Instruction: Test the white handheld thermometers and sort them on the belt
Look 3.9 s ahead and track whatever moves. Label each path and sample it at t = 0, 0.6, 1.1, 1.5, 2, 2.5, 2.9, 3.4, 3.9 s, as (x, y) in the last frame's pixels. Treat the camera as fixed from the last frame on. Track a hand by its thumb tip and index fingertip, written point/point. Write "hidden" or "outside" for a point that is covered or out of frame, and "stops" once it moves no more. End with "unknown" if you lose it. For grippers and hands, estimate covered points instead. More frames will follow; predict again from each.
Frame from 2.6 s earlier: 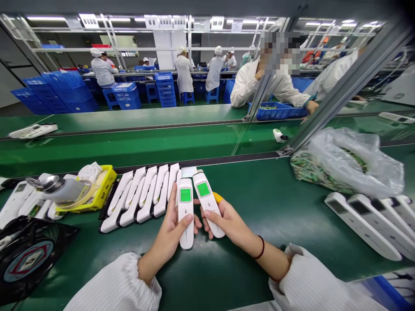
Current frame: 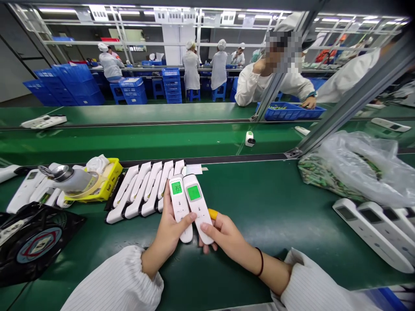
white handheld thermometer: (181, 208) (184, 209) (186, 213) (188, 212) (190, 211) (186, 207) (173, 200) (179, 207) (194, 221)
white handheld thermometer: (198, 208) (200, 212) (201, 216) (203, 215) (206, 214) (204, 211) (193, 172) (173, 175) (173, 175)
left hand: (195, 209)/(170, 181) (200, 214)/(172, 184) (201, 216)/(176, 184) (202, 216)/(178, 183) (195, 212)/(179, 183) (184, 206)/(171, 180) (172, 198)/(158, 174) (176, 203)/(167, 177) (183, 204)/(198, 190)
right hand: (200, 222)/(196, 227) (197, 228)/(190, 228) (187, 239)/(183, 232) (187, 239)/(183, 223) (191, 236)/(185, 223) (193, 228)/(189, 220) (194, 183)/(198, 185) (194, 172)/(187, 159) (211, 205)/(194, 197)

